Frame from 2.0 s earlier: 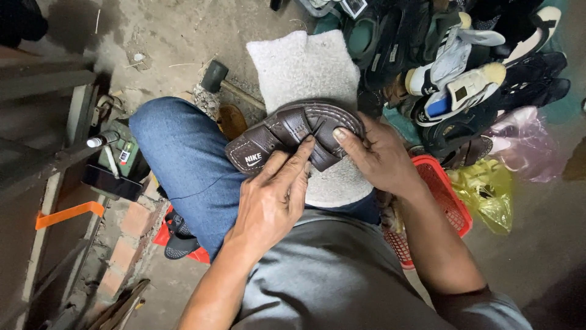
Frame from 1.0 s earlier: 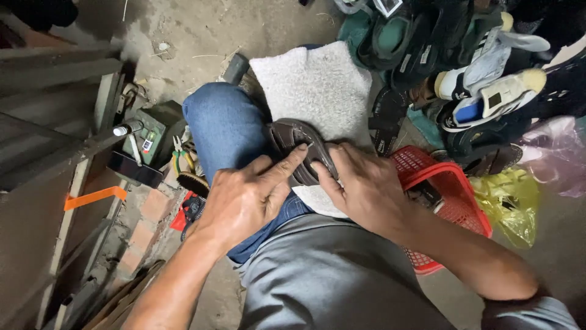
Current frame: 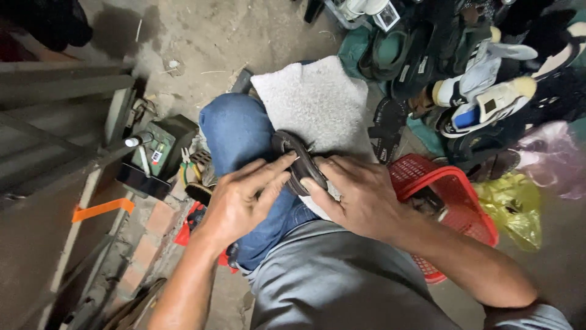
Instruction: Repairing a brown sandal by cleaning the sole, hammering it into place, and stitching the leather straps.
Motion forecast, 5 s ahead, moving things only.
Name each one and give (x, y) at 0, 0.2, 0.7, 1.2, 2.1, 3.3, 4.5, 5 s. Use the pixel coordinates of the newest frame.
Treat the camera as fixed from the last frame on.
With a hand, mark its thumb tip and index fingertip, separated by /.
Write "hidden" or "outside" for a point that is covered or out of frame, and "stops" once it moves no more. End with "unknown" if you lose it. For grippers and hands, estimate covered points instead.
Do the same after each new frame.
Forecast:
brown leather sandal: (299, 163) (296, 164) (291, 168) (291, 168) (271, 179) (304, 159) (304, 167) (309, 158)
stitching awl: (291, 160) (288, 162) (282, 165) (282, 167) (210, 210) (270, 187) (309, 231) (304, 187)
dark sewing thread: hidden hidden hidden hidden hidden hidden (250, 198) (234, 204)
left hand: (288, 177)/(301, 159) (280, 176)/(294, 157) (282, 175)/(280, 169) (291, 179)/(288, 166) (235, 212)/(216, 220) (293, 178)/(287, 169) (322, 207)/(320, 218) (307, 171)/(304, 175)
right hand: (306, 182)/(311, 167) (313, 189)/(312, 174) (317, 161)/(317, 145) (317, 162)/(305, 156) (302, 183)/(290, 185) (335, 167)/(338, 167) (329, 178)/(329, 167) (345, 166)/(352, 172)

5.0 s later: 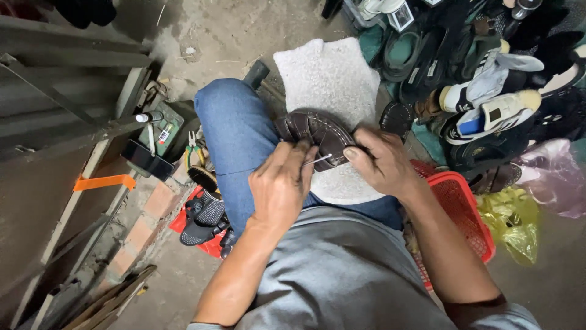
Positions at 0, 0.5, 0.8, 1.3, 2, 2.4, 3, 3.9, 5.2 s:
brown leather sandal: (316, 138) (319, 137) (326, 137) (325, 134) (321, 130) (323, 131) (327, 133) (340, 130) (323, 130)
stitching awl: (309, 162) (293, 194) (297, 179) (303, 157) (340, 178) (342, 181) (347, 176) (354, 122) (320, 127)
dark sewing thread: (240, 172) hidden hidden hidden (271, 171) (270, 168) (270, 168) hidden hidden
left hand: (314, 146)/(310, 151) (312, 196)/(305, 198) (138, 215)/(147, 231) (311, 155)/(299, 149) (342, 162)/(356, 140) (337, 171)/(355, 141) (346, 161)/(361, 138) (341, 149)/(355, 128) (298, 148)/(322, 133)
right hand: (351, 148)/(356, 156) (358, 145)/(368, 159) (374, 145)/(391, 157) (370, 141)/(380, 156) (475, 87)/(468, 102) (371, 172)/(375, 131) (369, 154)/(366, 154) (381, 125)/(377, 128) (328, 143)/(347, 148)

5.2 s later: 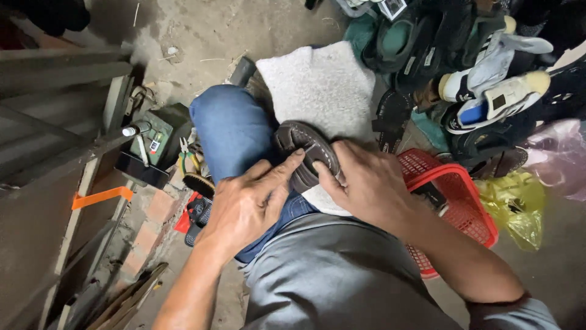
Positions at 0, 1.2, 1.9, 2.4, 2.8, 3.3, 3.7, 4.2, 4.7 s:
brown leather sandal: (308, 154) (293, 161) (274, 172) (276, 178) (273, 177) (258, 176) (251, 181) (268, 183) (267, 181)
stitching awl: (304, 153) hidden (274, 166) (271, 170) (272, 169) (257, 181) (246, 190) (235, 200) (246, 187)
dark sewing thread: hidden hidden hidden hidden (295, 158) (272, 169) (277, 173) (302, 187) (258, 174)
left hand: (281, 177)/(306, 160) (289, 173)/(312, 156) (265, 181)/(277, 168) (275, 178)/(277, 171) (279, 180)/(274, 172) (263, 178)/(245, 188) (246, 180)/(235, 200) (250, 198)/(232, 214) (233, 187)/(258, 199)
right hand: (315, 165)/(336, 168) (312, 171)/(326, 166) (321, 172)/(322, 167) (309, 161)/(300, 151) (310, 166)/(298, 164) (286, 176)/(275, 160) (294, 183)/(282, 173) (316, 211)/(302, 212) (282, 204)/(288, 165)

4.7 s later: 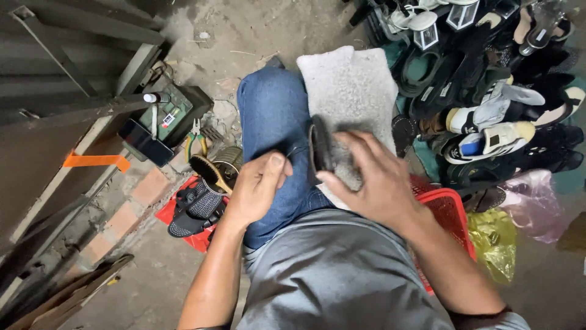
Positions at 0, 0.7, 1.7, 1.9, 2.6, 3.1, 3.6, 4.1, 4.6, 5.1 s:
brown leather sandal: (319, 149) (351, 141) (356, 136) (357, 140) (354, 137) (352, 138) (352, 141) (357, 139) (355, 136) (364, 135)
stitching awl: (286, 158) (313, 158) (338, 148) (335, 133) (330, 146) (336, 149) (309, 196) (327, 182) (344, 170) (374, 180)
dark sewing thread: (297, 149) (251, 161) (260, 160) (253, 160) (262, 155) (251, 158) hidden hidden hidden (414, 134)
left hand: (276, 154)/(292, 174) (338, 152)/(333, 147) (359, 148)/(346, 155) (345, 133)/(342, 134) (346, 145)/(352, 140) (340, 153)/(337, 153) (331, 204)/(322, 206) (137, 206)/(120, 214) (356, 167)/(359, 152) (370, 169)/(395, 154)
right hand: (325, 176)/(338, 140) (381, 142)/(394, 167) (374, 136)/(379, 158) (375, 139)/(386, 165) (377, 140)/(387, 167) (376, 141)/(395, 166) (382, 140)/(401, 166) (395, 142)/(420, 164) (393, 140)/(408, 166) (513, 103)/(503, 130)

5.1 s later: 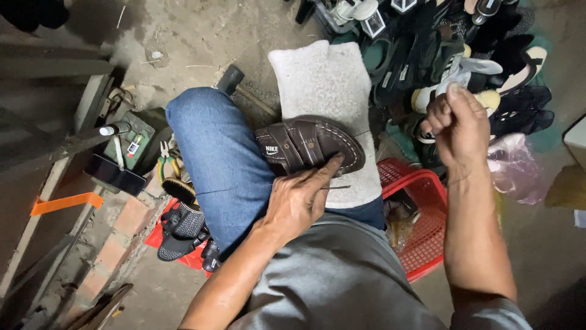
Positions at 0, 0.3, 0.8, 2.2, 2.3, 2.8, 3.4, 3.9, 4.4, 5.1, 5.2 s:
brown leather sandal: (309, 146) (309, 145) (312, 146) (337, 142) (337, 142) (338, 142) (304, 134) (295, 127) (290, 138) (284, 200) (283, 194)
stitching awl: (330, 188) (332, 191) (345, 190) (350, 132) (350, 131) (351, 131) (306, 127) (303, 118) (291, 145) (273, 189) (269, 182)
dark sewing thread: (368, 132) (224, 191) (224, 191) (224, 191) (224, 191) (224, 191) hidden hidden hidden hidden hidden
left hand: (324, 178)/(346, 159) (319, 187)/(339, 157) (338, 179)/(349, 151) (334, 160)/(350, 141) (335, 161)/(350, 141) (336, 158)/(351, 140) (286, 154)/(305, 135) (282, 146)/(308, 124) (280, 155)/(304, 134) (272, 200)/(274, 181) (268, 192)/(266, 181)
right hand: (458, 86)/(454, 114) (441, 144)/(430, 152) (354, 163)/(356, 159) (365, 132)/(355, 129) (366, 131)/(356, 128) (367, 133)/(355, 128) (314, 138)/(331, 142) (309, 134)/(319, 133) (303, 144)/(316, 143) (285, 203)/(305, 197) (281, 193)/(301, 188)

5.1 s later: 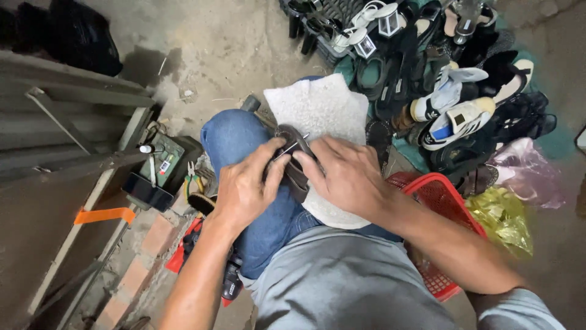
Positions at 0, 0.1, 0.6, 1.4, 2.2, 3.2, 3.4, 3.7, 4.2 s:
brown leather sandal: (296, 160) (295, 158) (276, 136) (275, 137) (271, 144) (268, 136) (287, 130) (291, 126) (296, 123)
stitching awl: (286, 151) (283, 149) (277, 140) (269, 128) hidden (234, 165) (238, 154) (255, 145) (281, 126)
dark sewing thread: hidden hidden (313, 117) (287, 113) (265, 112) hidden hidden hidden hidden
left hand: (286, 160)/(287, 145) (282, 156)/(281, 149) (266, 133)/(272, 138) (266, 130)/(268, 136) (258, 145)/(248, 158) (221, 143)/(251, 164) (256, 145)/(257, 157) (271, 137)/(268, 130) (284, 126)/(286, 122)
right hand: (296, 158)/(314, 160) (293, 152)/(310, 155) (368, 112)/(366, 105) (294, 127)/(290, 126) (292, 129)/(277, 105) (276, 143)/(271, 104) (299, 127)/(299, 110) (308, 118)/(311, 117) (311, 112)/(311, 114)

